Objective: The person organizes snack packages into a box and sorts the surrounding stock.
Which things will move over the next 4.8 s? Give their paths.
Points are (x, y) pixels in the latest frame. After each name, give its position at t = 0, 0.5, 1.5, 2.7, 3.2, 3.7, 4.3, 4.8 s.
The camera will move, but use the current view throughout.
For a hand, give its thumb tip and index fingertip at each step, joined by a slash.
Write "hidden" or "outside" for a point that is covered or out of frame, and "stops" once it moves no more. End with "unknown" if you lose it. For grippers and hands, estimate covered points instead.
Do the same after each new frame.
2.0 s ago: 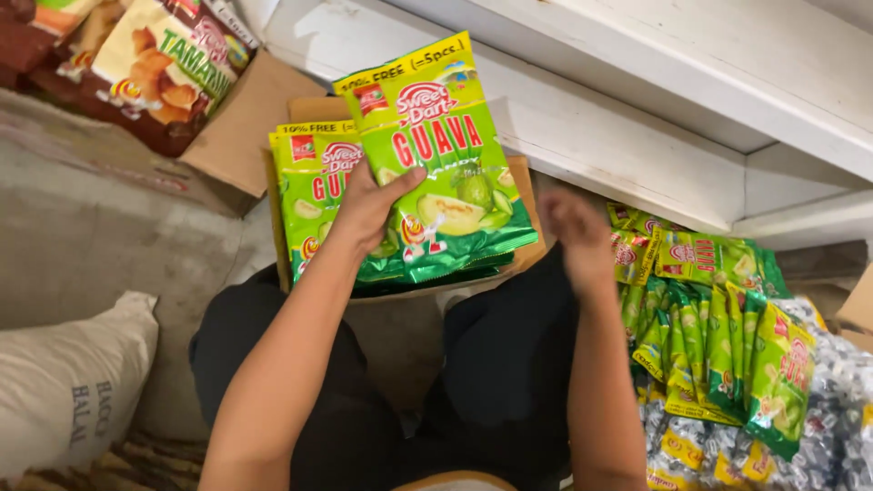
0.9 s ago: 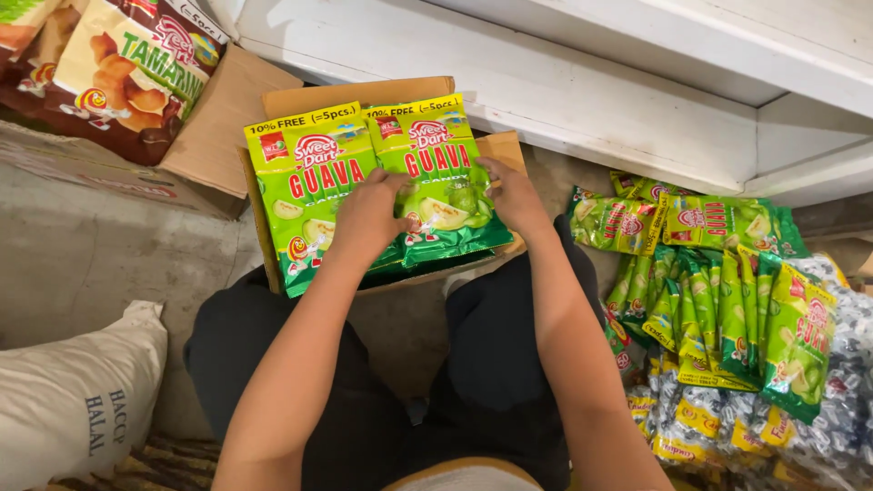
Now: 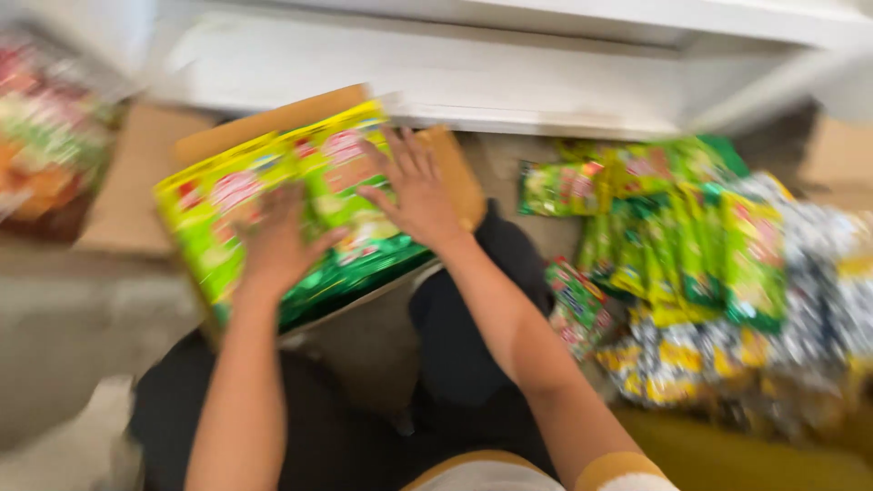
green guava candy bag: (753, 259) (753, 259) (532, 166) (262, 216) (249, 215) (237, 227) stops
green guava candy bag: hidden hidden (719, 257) (719, 257) (719, 257) (719, 257) (734, 239) (771, 221)
left hand: (345, 235)/(297, 183) (354, 243)/(335, 192) (409, 287)/(435, 264) (221, 197)/(153, 164) (284, 302)/(251, 196) (307, 269)/(258, 193) (362, 244)/(351, 196) (366, 245)/(359, 203)
right hand: (362, 192)/(368, 140) (698, 285)/(693, 277) (549, 233)/(563, 196) (320, 205)/(313, 165) (290, 276)/(271, 201) (357, 287)/(343, 227) (740, 295)/(737, 303) (804, 240)/(810, 255)

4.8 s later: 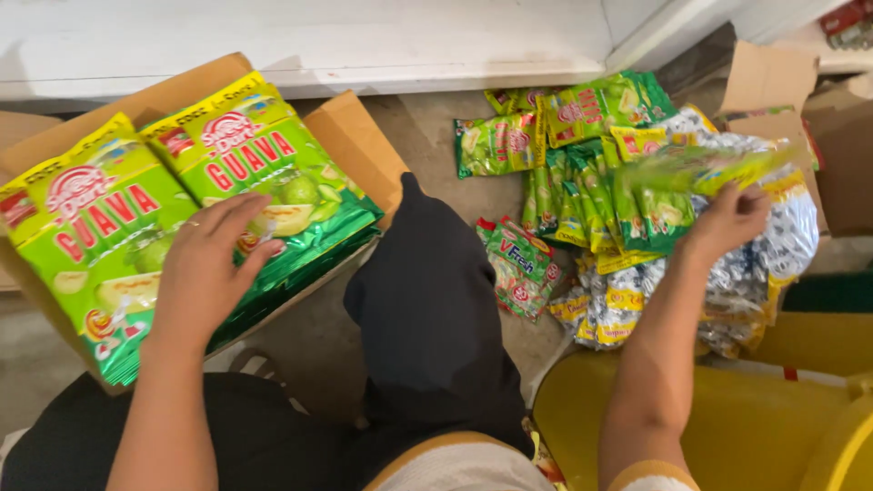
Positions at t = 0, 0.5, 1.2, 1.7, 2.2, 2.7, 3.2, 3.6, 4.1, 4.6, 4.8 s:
green guava candy bag: (102, 245) (102, 245) (102, 245) (102, 245) (102, 245) (102, 245) (102, 245) (137, 265) (170, 264) (181, 301) (171, 336)
green guava candy bag: (703, 168) (462, 136) (138, 198) (159, 208) (179, 213) (179, 213) (179, 213) (193, 262) (269, 276) (290, 325) (277, 378)
open cardboard box of guava candy: (191, 225) (191, 225) (191, 225) (191, 225) (191, 225) (191, 225) (262, 206) (240, 207) (263, 225) (263, 244) (254, 269)
left hand: (278, 246)/(262, 199) (331, 301)/(311, 195) (249, 202)/(148, 150) (267, 215)/(209, 173) (278, 229)/(218, 177) (243, 222)/(181, 169) (110, 254)/(53, 260) (99, 290)/(105, 266) (125, 302)/(128, 307) (127, 343)/(127, 347) (134, 384)/(132, 394)
right hand: (733, 182)/(738, 197) (603, 51)/(620, 44) (291, 141)/(282, 88) (279, 160)/(287, 112) (256, 197)/(238, 138) (274, 178)/(261, 127) (402, 142)/(413, 139) (388, 155)/(383, 162) (369, 150)/(376, 149) (361, 157)/(370, 142) (353, 176)/(365, 154)

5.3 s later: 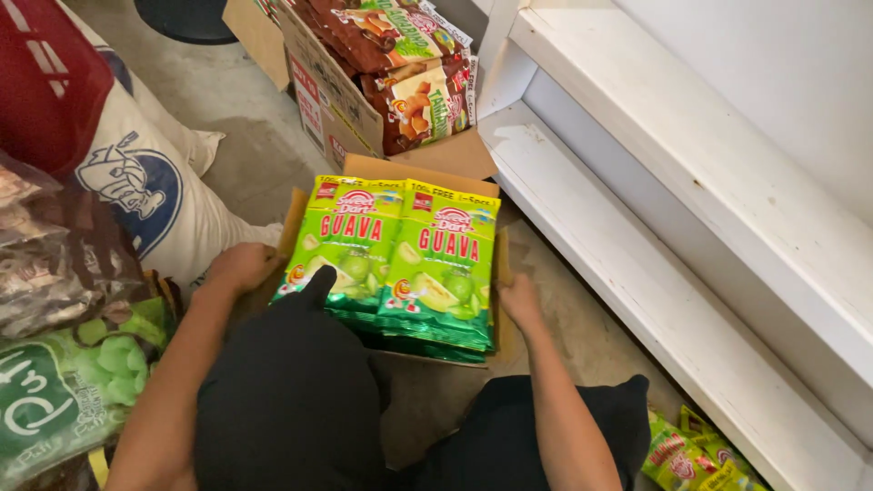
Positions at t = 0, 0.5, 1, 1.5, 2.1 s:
green guava candy bag: (341, 245) (306, 230) (286, 235) (292, 185) (265, 148)
green guava candy bag: (443, 266) (403, 266) (374, 268) (377, 240) (361, 213)
open cardboard box of guava candy: (393, 262) (360, 260) (359, 256) (340, 241) (313, 219)
left hand: (286, 260)/(277, 260) (241, 230)/(235, 236) (281, 303)/(258, 315) (250, 249)/(225, 252) (214, 200)/(172, 192)
right hand: (499, 281)/(503, 279) (461, 300)/(459, 295) (467, 276)/(452, 280) (438, 300)/(443, 302) (414, 272)/(410, 272)

